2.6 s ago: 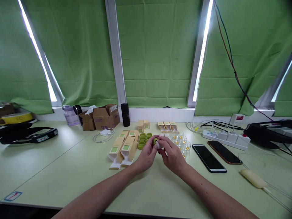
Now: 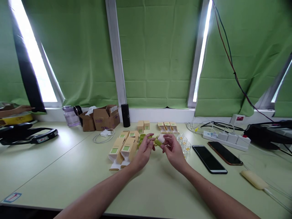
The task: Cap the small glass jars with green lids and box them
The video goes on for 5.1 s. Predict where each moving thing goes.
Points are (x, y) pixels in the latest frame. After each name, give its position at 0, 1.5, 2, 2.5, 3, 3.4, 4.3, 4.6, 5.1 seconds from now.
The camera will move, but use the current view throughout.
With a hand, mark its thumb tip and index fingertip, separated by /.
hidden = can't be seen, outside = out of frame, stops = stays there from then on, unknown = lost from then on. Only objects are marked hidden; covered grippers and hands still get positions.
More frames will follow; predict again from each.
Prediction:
green square lid: (157, 142) (152, 138) (151, 136) (151, 136) (147, 133) (146, 128) (152, 135) (153, 136) (153, 137)
white inner cap: (161, 139) (156, 140) (154, 137) (153, 138) (150, 135) (149, 129) (154, 138) (155, 138) (156, 140)
small clear glass jar: hidden hidden (177, 146) (181, 148) (164, 137) (164, 139) (161, 142) stops
left hand: (143, 141)/(145, 136) (145, 139)/(146, 141) (141, 137)/(143, 140) (141, 137)/(143, 140) (138, 135)/(141, 137) (138, 129)/(139, 131) (143, 137)/(144, 138) stops
right hand: (151, 145)/(153, 138) (154, 139)/(152, 144) (169, 146)/(168, 147) (173, 153)/(172, 153) (159, 136)/(157, 132) (158, 139)/(157, 134) (150, 148)/(155, 137) (152, 143)/(154, 138) (151, 143)/(153, 139)

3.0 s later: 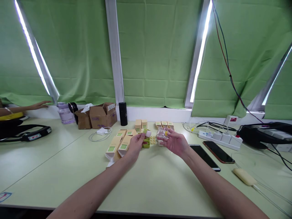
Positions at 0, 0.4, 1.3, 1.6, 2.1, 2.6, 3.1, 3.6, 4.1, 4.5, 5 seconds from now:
green square lid: (146, 132) (144, 127) (150, 134) (151, 135) (151, 136) (152, 136) (153, 138) (154, 138) (155, 139) stops
white inner cap: (148, 134) (148, 128) (152, 137) (153, 137) (153, 139) (154, 139) hidden hidden hidden hidden hidden
small clear glass jar: (162, 136) (162, 138) (159, 141) stops
left hand: (136, 133)/(139, 136) (136, 127)/(137, 130) (142, 135)/(142, 136) (142, 135)/(143, 137) (143, 136)/(143, 137) (143, 136)/(143, 136) (144, 137)/(144, 138) (145, 138)/(145, 138) (146, 139)/(146, 139) (147, 140)/(145, 136) (145, 138)/(144, 135)
right hand: (157, 135)/(155, 131) (156, 138)/(155, 133) (148, 147)/(153, 136) (150, 142)/(152, 137) (149, 142)/(151, 138) (150, 141)/(151, 138) (150, 141)/(150, 138) (150, 142)/(150, 138) (149, 144)/(149, 137) (147, 146)/(147, 136) (147, 143)/(149, 135)

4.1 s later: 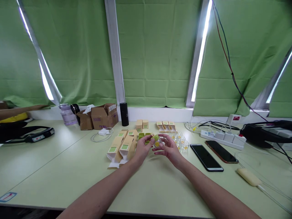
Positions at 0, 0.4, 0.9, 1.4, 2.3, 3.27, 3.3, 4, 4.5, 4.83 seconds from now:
green square lid: (156, 139) (156, 140) (157, 139) (158, 137) (159, 135) (157, 139) (157, 139) (156, 141) (157, 144) (159, 148)
small clear glass jar: (157, 143) (157, 143) (158, 142) (159, 138) (160, 137) (161, 140) (161, 140) (160, 141) (159, 145) (159, 150)
left hand: (147, 139)/(146, 139) (148, 140)/(145, 136) (146, 138)/(145, 135) (148, 143)/(145, 135) (147, 143)/(144, 134) (150, 145)/(145, 134) (150, 145)/(145, 134) (150, 147)/(147, 137) (150, 150)/(150, 140) (152, 155)/(152, 146)
right hand: (149, 144)/(149, 137) (147, 146)/(148, 136) (148, 143)/(149, 135) (150, 142)/(151, 134) (154, 138)/(152, 132) (152, 143)/(155, 132) (151, 143)/(155, 132) (151, 147)/(154, 133) (159, 137)/(160, 131) (159, 133)/(156, 133)

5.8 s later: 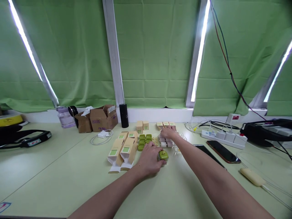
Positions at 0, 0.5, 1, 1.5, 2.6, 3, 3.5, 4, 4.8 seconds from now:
small tan carton with green label: (160, 125) (158, 124) (153, 129) (155, 130) (166, 146) (164, 146) (165, 144) (168, 144) (163, 135)
left hand: (156, 163)/(154, 155) (147, 142)/(147, 141) (137, 128)/(144, 132) (140, 131)/(145, 134) (147, 144)/(147, 140) (143, 145)/(145, 140) (146, 145)/(147, 141) (147, 147)/(149, 137) (147, 140)/(143, 132)

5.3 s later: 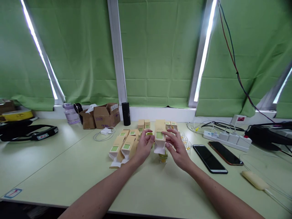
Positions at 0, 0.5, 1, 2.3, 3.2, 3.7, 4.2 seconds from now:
left hand: (145, 136)/(143, 134) (149, 145)/(148, 134) (149, 143)/(148, 133) (149, 143)/(149, 135) (149, 144)/(149, 135) (147, 147)/(150, 134) (154, 153)/(150, 131)

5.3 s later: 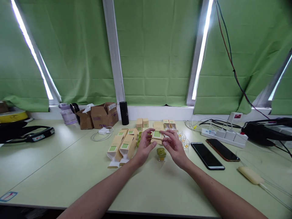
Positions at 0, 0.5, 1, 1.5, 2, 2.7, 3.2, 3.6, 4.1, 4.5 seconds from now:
green square lid: (161, 152) (161, 152) (161, 152) (161, 152) (161, 152) (161, 152) (161, 152) (161, 152) (161, 151) (167, 147)
small clear glass jar: (161, 157) (161, 157) (161, 157) (161, 157) (161, 157) (161, 157) (161, 157) (161, 157) (162, 156) (167, 151)
small tan carton with green label: (158, 133) (158, 133) (158, 133) (158, 133) (158, 133) (157, 131) (157, 129) (151, 129) (152, 134) (157, 145)
left hand: (148, 142)/(145, 132) (147, 141)/(144, 132) (148, 141)/(145, 133) (148, 142)/(144, 133) (148, 141)/(144, 133) (147, 141)/(144, 132) (146, 139)/(143, 129) (144, 136)/(137, 129) (143, 140)/(139, 132) (144, 151)/(144, 140)
right hand: (153, 142)/(151, 133) (152, 143)/(150, 134) (152, 143)/(150, 134) (152, 142)/(150, 134) (152, 141)/(150, 134) (152, 141)/(149, 133) (151, 146)/(151, 131) (150, 152)/(144, 140) (155, 156)/(150, 150) (159, 150)/(156, 145)

